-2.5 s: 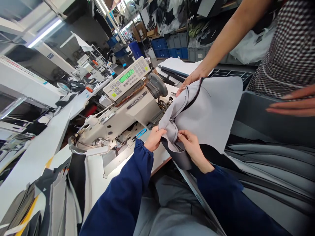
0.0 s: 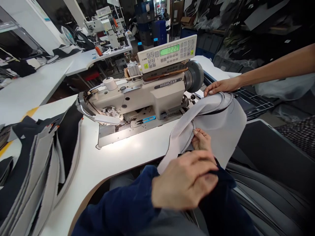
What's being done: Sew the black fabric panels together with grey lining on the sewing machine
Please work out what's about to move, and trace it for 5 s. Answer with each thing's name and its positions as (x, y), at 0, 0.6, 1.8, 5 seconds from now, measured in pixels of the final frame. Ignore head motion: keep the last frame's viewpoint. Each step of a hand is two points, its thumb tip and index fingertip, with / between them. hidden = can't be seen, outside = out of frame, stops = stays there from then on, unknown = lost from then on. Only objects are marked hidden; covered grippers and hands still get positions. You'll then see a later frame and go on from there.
sewn grey and black fabric assembly: (209, 128) (213, 125) (214, 128) (70, 134)
left hand: (210, 181)/(213, 171) (195, 154)/(191, 151) (182, 131)/(180, 129) (69, 170)/(87, 161)
right hand: (194, 130)/(195, 132) (194, 131)/(195, 132) (185, 135)/(181, 127) (94, 144)/(100, 147)

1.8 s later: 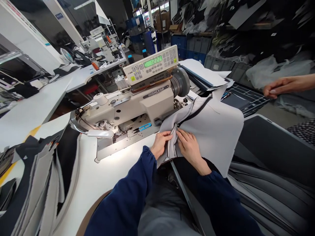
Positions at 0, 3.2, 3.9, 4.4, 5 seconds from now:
sewn grey and black fabric assembly: (207, 130) (67, 151) (79, 144) (78, 138) (86, 132)
left hand: (175, 136)/(174, 134) (65, 189)/(84, 177) (83, 163)/(87, 160) (78, 155)/(87, 151) (90, 146)/(95, 143)
right hand: (180, 140)/(175, 132) (90, 159)/(96, 161) (106, 157)/(105, 159) (107, 152)/(106, 153) (116, 144)/(112, 143)

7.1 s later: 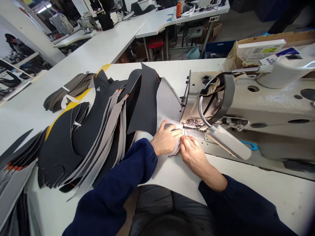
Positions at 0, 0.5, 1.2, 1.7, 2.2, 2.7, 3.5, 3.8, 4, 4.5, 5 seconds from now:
left hand: (176, 139)/(182, 136) (174, 139)/(182, 138) (175, 139)/(181, 139) (175, 139)/(183, 139) (178, 138)/(183, 137) (179, 137)/(184, 135) (179, 135)/(184, 132) (180, 133)/(185, 130) (180, 131)/(184, 129) (181, 131)/(184, 127) (180, 131)/(183, 127)

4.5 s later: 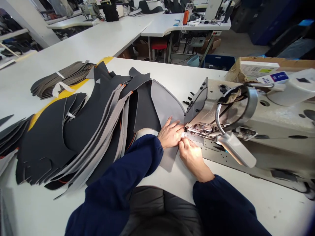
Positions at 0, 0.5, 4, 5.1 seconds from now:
curved grey lining panel with black face: hidden hidden outside (16, 129)
left hand: (182, 134)/(185, 131) (181, 134)/(184, 131) (55, 149)/(71, 141) (40, 119)/(33, 124)
right hand: (184, 144)/(180, 146) (186, 144)/(183, 145) (164, 160)/(155, 149) unknown

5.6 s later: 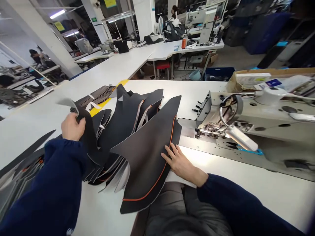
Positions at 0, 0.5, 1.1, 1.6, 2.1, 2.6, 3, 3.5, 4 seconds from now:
black panel with orange piping: (150, 154) (173, 131) (167, 137) (172, 136) (174, 135) (175, 134) (174, 137) (175, 134) (177, 128)
curved grey lining panel with black face: (86, 131) (174, 166) (170, 172) (179, 173) (181, 171) (182, 170) (183, 167) (184, 157) (186, 142)
left hand: (85, 119)/(81, 118) (193, 169)/(181, 167) (179, 154)/(177, 148) (193, 147)/(192, 140) (197, 147)/(196, 139) (199, 147)/(198, 139) (197, 165)/(199, 150) (196, 157)/(197, 148) (196, 159)/(197, 151)
right hand: (169, 166)/(162, 154) (182, 178)/(178, 175) (179, 182)/(175, 172) (183, 181)/(181, 174) (186, 182)/(184, 172) (191, 181)/(187, 173) (192, 196)/(188, 181) (188, 194)/(186, 180) (191, 188)/(186, 174)

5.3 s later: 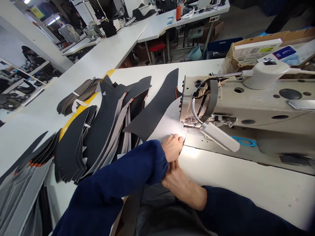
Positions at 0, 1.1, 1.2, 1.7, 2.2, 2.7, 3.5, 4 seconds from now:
black panel with orange piping: (155, 111) (152, 108) (151, 108) (152, 106) stops
curved grey lining panel with black face: (168, 128) (169, 122) (168, 121) (169, 118) stops
left hand: (175, 150)/(180, 144) (176, 148)/(177, 148) (178, 146)/(178, 145) (176, 143)/(176, 144) (176, 142)/(179, 139) (176, 145)/(179, 144) (177, 142)/(180, 138) (178, 143)/(181, 139)
right hand: (168, 174)/(164, 168) (169, 165)/(166, 162) (171, 162)/(169, 161) (172, 154)/(170, 148) (177, 150)/(173, 143) (176, 151)/(173, 146) (184, 147)/(180, 142) (187, 145)/(183, 140)

